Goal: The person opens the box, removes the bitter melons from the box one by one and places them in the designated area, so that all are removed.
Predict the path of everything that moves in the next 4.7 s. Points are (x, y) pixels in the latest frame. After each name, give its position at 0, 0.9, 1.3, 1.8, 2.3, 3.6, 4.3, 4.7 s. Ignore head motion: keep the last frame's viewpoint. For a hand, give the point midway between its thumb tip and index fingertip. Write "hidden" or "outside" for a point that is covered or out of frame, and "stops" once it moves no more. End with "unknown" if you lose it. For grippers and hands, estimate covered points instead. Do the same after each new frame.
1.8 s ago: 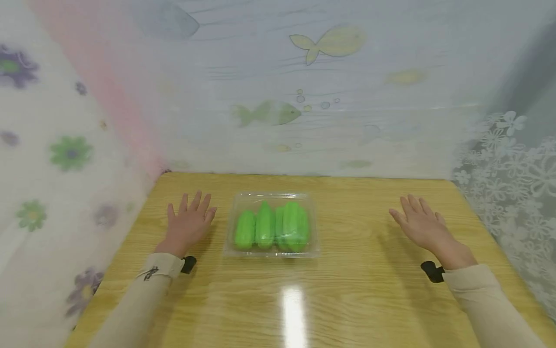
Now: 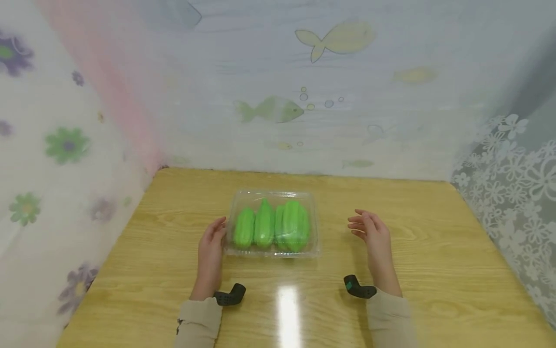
right hand: (357, 212) (316, 226) (315, 229) (314, 230) (311, 239) (310, 246) (310, 253) (308, 255)

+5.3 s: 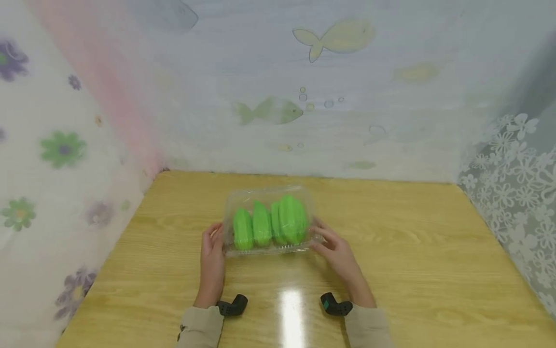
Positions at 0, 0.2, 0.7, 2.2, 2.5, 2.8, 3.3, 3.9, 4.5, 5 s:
clear plastic clamshell box: (270, 221) (269, 223) (272, 227) (274, 224) (273, 225) (273, 226) (277, 226) (274, 228) (272, 239) (273, 242)
left hand: (218, 227) (218, 227) (218, 228) (228, 231) (227, 232) (227, 232) (225, 235) (224, 235) (226, 232) (229, 235)
right hand: (307, 236) (311, 231) (310, 228) (312, 224) unknown

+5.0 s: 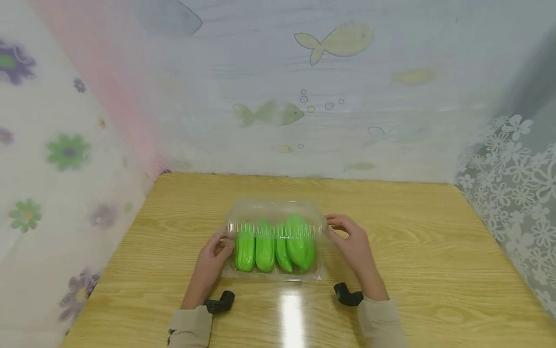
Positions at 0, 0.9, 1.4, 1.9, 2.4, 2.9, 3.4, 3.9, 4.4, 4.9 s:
left hand: (231, 235) (232, 236) (233, 236) (233, 238) (235, 240) (235, 238) (235, 238) (235, 238) (236, 249) (237, 249)
right hand: (321, 226) (320, 190) (317, 179) (316, 181) (315, 185) (313, 189) (315, 187) (324, 184) (333, 194) (331, 214)

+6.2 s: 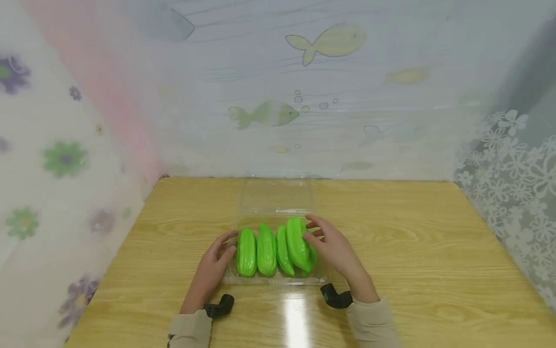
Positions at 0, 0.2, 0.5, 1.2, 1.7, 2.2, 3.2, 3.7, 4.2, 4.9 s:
green bitter melon: (298, 243) (297, 242) (295, 244) (290, 245) (288, 244) (291, 240) (326, 227) (346, 228) (365, 230) (380, 237)
right hand: (301, 224) (297, 227) (293, 230) (288, 232) (284, 232) (290, 227) (326, 214) (346, 214) (366, 217) (383, 224)

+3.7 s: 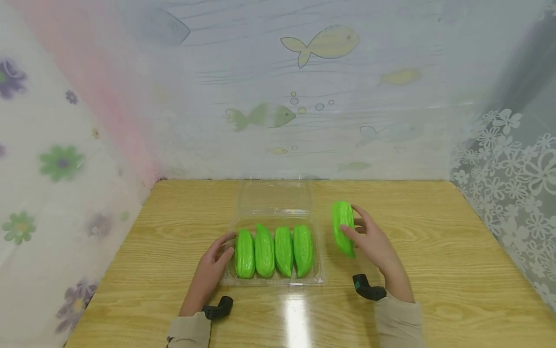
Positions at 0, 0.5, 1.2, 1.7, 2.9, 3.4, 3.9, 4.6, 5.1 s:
green bitter melon: (344, 228) (362, 229) (378, 236) (382, 239) (386, 237) stops
right hand: (343, 215) (363, 217) (380, 224) (385, 226) (389, 224) (393, 223) (396, 221) (407, 213) (396, 211)

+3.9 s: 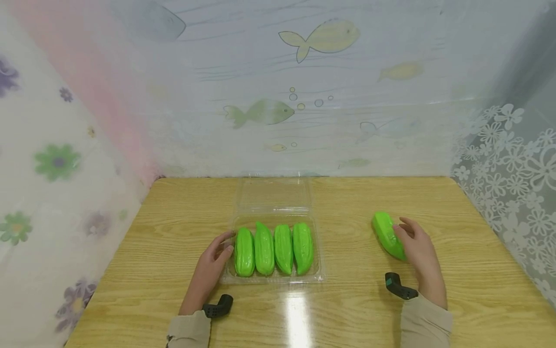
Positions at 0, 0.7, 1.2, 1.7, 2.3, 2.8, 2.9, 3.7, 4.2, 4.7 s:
right hand: (396, 219) (407, 211) (396, 208) (375, 206) (341, 210) (323, 216) (320, 218) (302, 229) (291, 238) (291, 243)

